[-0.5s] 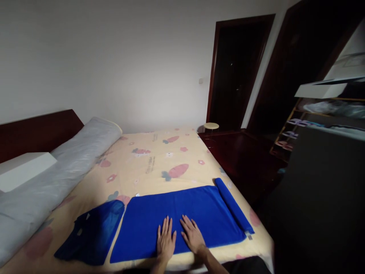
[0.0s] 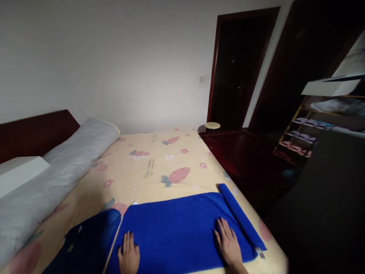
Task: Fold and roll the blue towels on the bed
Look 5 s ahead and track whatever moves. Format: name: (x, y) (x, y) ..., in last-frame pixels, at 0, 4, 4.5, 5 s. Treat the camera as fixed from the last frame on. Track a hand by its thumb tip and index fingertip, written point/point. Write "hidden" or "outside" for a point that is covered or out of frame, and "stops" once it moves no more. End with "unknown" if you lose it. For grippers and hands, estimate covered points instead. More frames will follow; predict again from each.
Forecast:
right hand: (214, 233)/(216, 220) (212, 202)/(214, 194) (186, 214)/(182, 207) (212, 235)/(212, 221)

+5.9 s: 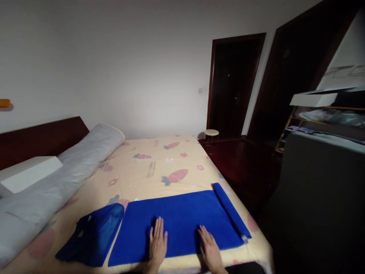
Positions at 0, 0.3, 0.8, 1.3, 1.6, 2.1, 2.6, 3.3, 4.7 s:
left hand: (163, 232)/(163, 219) (180, 243)/(182, 228) (173, 250)/(177, 233) (173, 251)/(176, 232) (174, 250)/(176, 232) (147, 249)/(146, 233) (119, 252)/(116, 244) (176, 244)/(176, 224) (142, 242)/(145, 231)
right hand: (203, 243)/(197, 229) (183, 245)/(178, 229) (180, 250)/(174, 233) (180, 250)/(174, 233) (179, 249)/(174, 233) (201, 243)/(197, 230) (231, 240)/(231, 233) (184, 243)/(175, 229) (210, 234)/(206, 225)

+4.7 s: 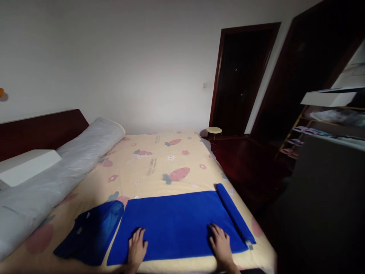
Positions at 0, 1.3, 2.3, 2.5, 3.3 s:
left hand: (142, 242)/(146, 230) (130, 236)/(130, 227) (138, 219)/(137, 212) (158, 217)/(159, 206) (141, 207)/(134, 200)
right hand: (212, 237)/(208, 227) (220, 226)/(221, 217) (214, 210)/(214, 204) (195, 214)/(192, 205) (212, 200)/(215, 193)

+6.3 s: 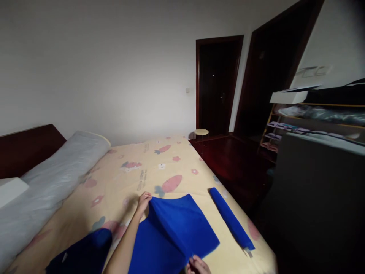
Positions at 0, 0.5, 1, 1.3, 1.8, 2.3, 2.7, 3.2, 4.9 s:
blue towel: (172, 232) (174, 236) (168, 234) (170, 229) (169, 234) (169, 230) (165, 196) (175, 234) (178, 243)
left hand: (154, 197)/(151, 197) (133, 211)/(134, 207) (122, 224)/(122, 213) (121, 225)/(122, 217) (120, 221)/(124, 216) (122, 215)/(126, 212) (125, 191)/(128, 189) outside outside

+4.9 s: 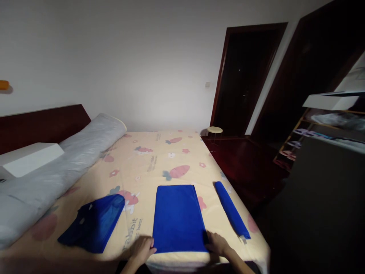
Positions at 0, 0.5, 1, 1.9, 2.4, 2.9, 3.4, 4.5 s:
left hand: (153, 250)/(152, 250) (171, 233)/(174, 227) (167, 246)/(169, 236) (173, 241)/(177, 226) (155, 244)/(162, 227) (174, 236)/(179, 221) (147, 241)/(155, 223) (155, 229)/(161, 215)

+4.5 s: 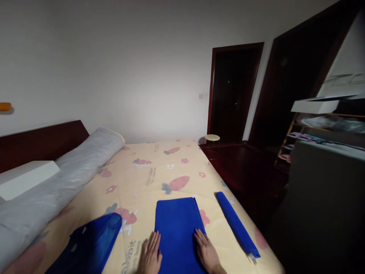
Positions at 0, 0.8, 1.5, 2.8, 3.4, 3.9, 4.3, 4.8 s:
left hand: (155, 252)/(161, 234) (157, 243)/(164, 227) (151, 231)/(155, 220) (171, 218)/(171, 206) (162, 211)/(160, 203) (178, 241)/(178, 226) (171, 268)/(175, 250) outside/(167, 263)
right hand: (200, 247)/(193, 234) (193, 239)/(186, 230) (195, 225)/(193, 215) (179, 216)/(177, 207) (189, 208)/(190, 200) (181, 237)/(179, 223) (198, 266)/(192, 248) outside/(201, 259)

